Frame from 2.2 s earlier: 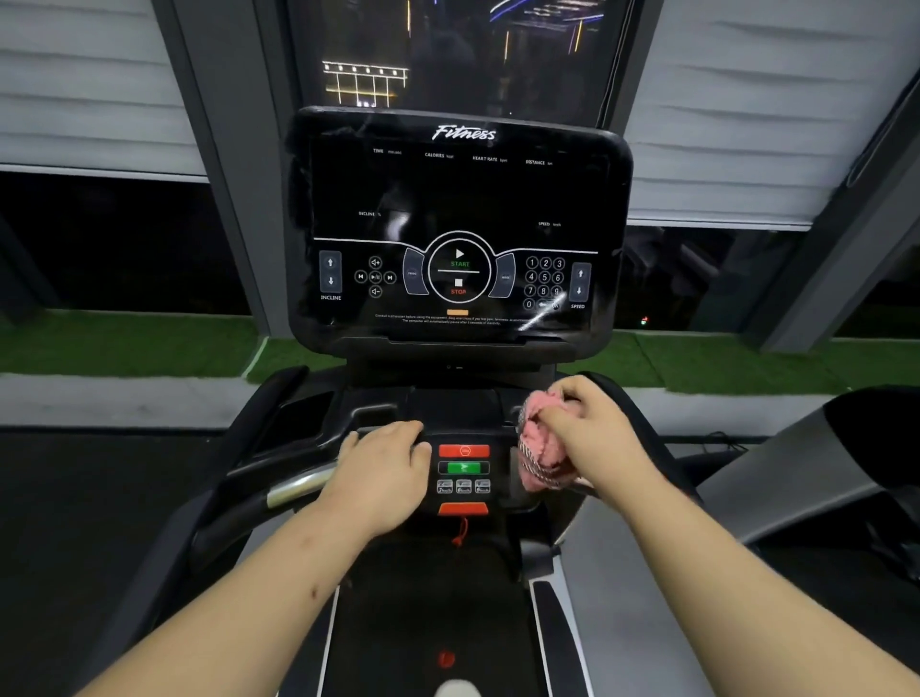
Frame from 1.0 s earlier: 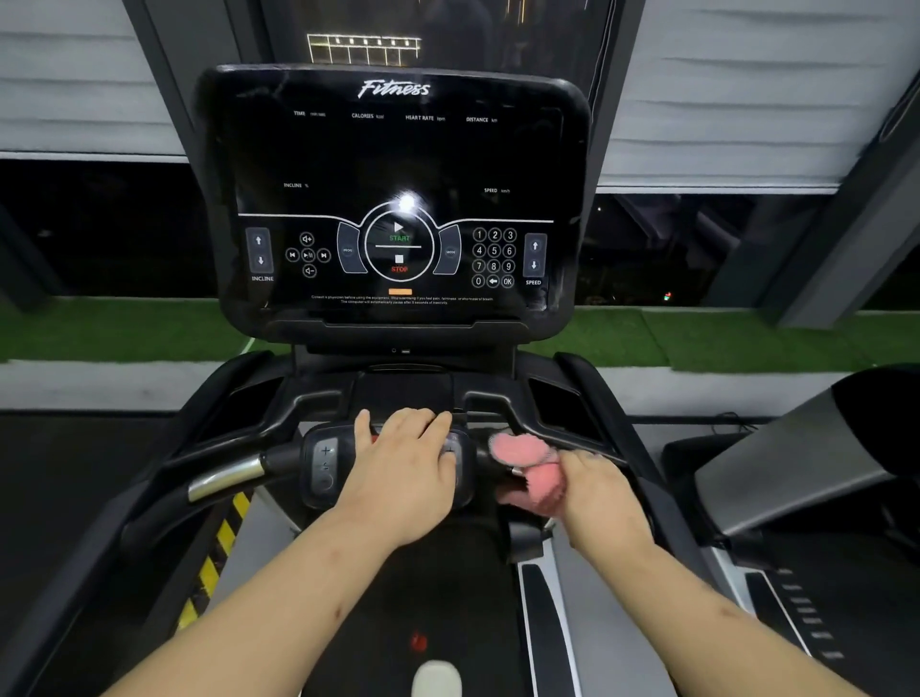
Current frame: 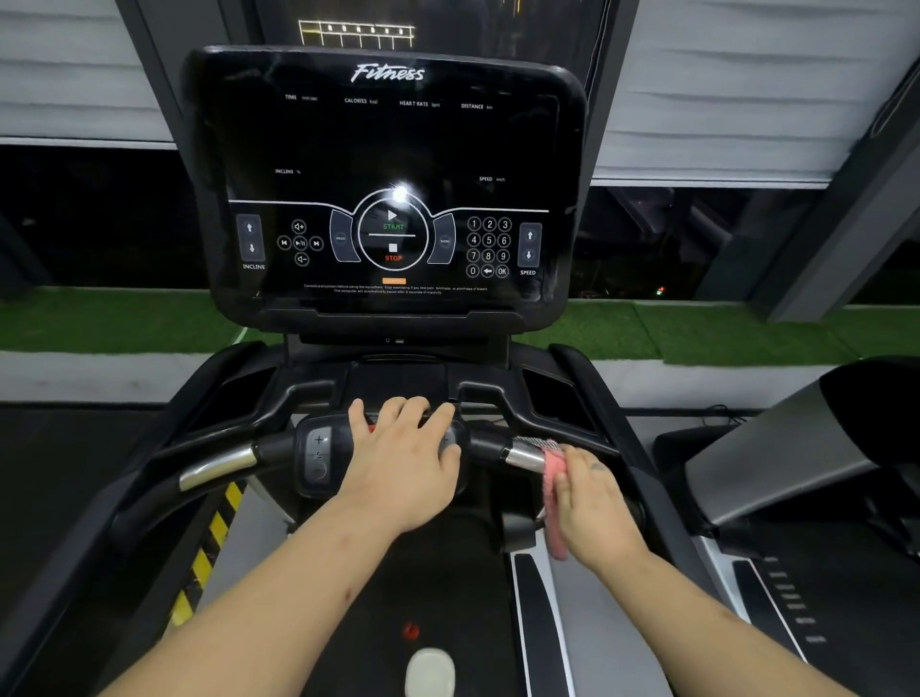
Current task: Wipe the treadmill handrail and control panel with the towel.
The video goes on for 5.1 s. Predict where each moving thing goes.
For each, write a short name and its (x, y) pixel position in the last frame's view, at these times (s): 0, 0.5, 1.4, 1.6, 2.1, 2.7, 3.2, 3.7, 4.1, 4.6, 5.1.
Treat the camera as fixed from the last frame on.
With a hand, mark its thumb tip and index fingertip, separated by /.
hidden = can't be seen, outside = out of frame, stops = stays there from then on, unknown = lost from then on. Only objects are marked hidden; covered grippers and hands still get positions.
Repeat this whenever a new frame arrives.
pink towel: (552, 486) (520, 483) (476, 465) (491, 466) (550, 492) (535, 488) (550, 489) (553, 485) (613, 506) (648, 493) (604, 413)
left hand: (452, 435)/(448, 395) (451, 436)/(447, 395) (452, 439)/(448, 396) (449, 438)/(448, 395) (452, 436)/(450, 395) (460, 431)/(455, 395) (487, 438)/(481, 424) (490, 438)/(483, 425) (522, 449)/(512, 434) (516, 457)/(506, 438) (566, 462)/(556, 469)
right hand: (561, 476)/(565, 448) (536, 461)/(537, 434) (480, 456)/(481, 430) (508, 448)/(499, 425) (572, 452)/(554, 447) (556, 453)/(541, 443) (563, 446)/(546, 451) (568, 460)/(552, 450) (631, 484)/(622, 483) (666, 503)/(650, 471) (626, 462)/(608, 420)

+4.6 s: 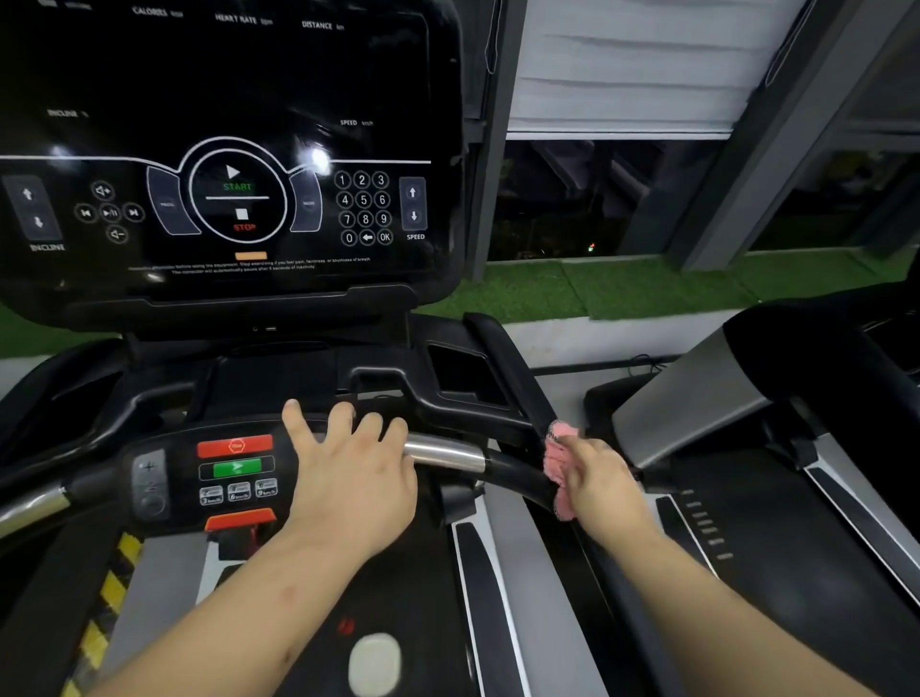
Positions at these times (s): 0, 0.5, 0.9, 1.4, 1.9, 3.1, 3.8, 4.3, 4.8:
pink towel: (559, 466) (516, 385) (532, 420) (493, 364) (507, 386) (512, 412) (485, 424) (429, 346) (426, 401)
left hand: (404, 454)/(397, 432) (467, 449)/(459, 456) (478, 439)/(461, 459) (485, 435)/(466, 454) (475, 417)/(450, 407) (466, 417)/(438, 389) (446, 416)/(439, 393) (421, 383)/(411, 354) (388, 396)/(376, 352)
right hand: (576, 474)/(561, 443) (539, 434)/(520, 391) (559, 509)/(546, 420) (508, 387)/(506, 338) (527, 454)/(522, 375) (510, 440)/(491, 403) (501, 420)/(468, 388) (419, 393)/(418, 349) (424, 346)/(425, 323)

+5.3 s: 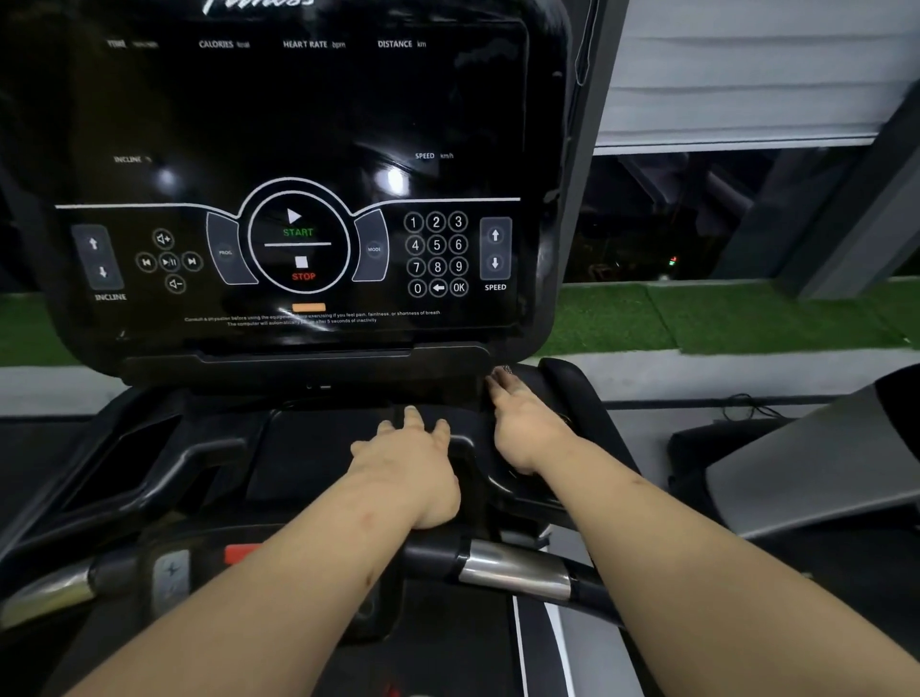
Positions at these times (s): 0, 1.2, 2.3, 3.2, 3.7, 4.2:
pink towel: (499, 378) (561, 457) (455, 449) (364, 414) (397, 413) (403, 416)
left hand: (448, 480)/(443, 415) (433, 487)/(442, 416) (368, 446)/(360, 413) (271, 449)/(281, 415) (266, 447)/(274, 421) (277, 452)/(278, 411)
right hand: (505, 416)/(491, 370) (587, 434)/(582, 461) (461, 458)/(466, 413) (345, 452)/(349, 422) (379, 445)/(397, 407) (402, 444)/(397, 399)

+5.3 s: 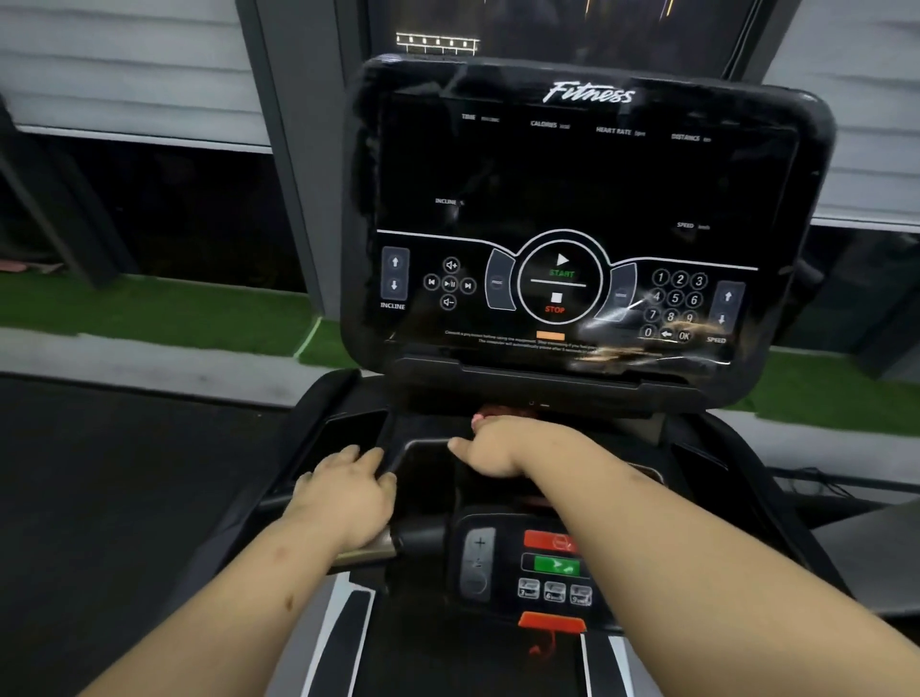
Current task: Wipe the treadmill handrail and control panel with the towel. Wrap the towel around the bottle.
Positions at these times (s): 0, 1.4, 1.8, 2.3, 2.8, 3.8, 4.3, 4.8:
pink towel: (489, 417) (429, 418) (459, 439) (485, 448) (492, 454) (502, 463) (526, 464) (613, 412)
left hand: (388, 468)/(378, 447) (377, 477)/(378, 463) (374, 475)/(377, 460) (373, 474)/(375, 458) (374, 474)/(376, 458) (433, 478)/(433, 465) (473, 479)/(477, 458) (551, 415)/(593, 398)
right hand: (451, 436)/(478, 421) (403, 458)/(422, 423) (462, 449)/(452, 407) (482, 451)/(475, 420) (507, 474)/(481, 434) (537, 486)/(513, 461) (550, 436)/(546, 457) (627, 319)/(596, 340)

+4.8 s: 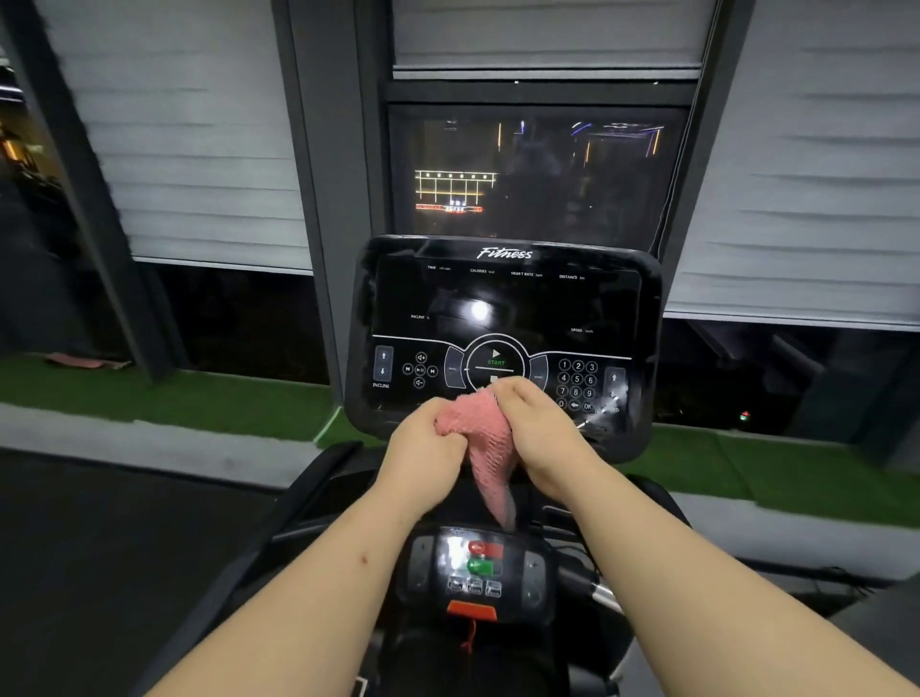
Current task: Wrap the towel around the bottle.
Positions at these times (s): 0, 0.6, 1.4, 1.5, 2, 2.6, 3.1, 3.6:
pink towel: (486, 438) (435, 540) outside outside outside outside outside outside
left hand: (449, 439)/(469, 427) (390, 544)/(415, 495) outside outside outside outside outside outside
right hand: (494, 385)/(480, 397) (464, 523)/(447, 474) outside outside outside outside outside outside

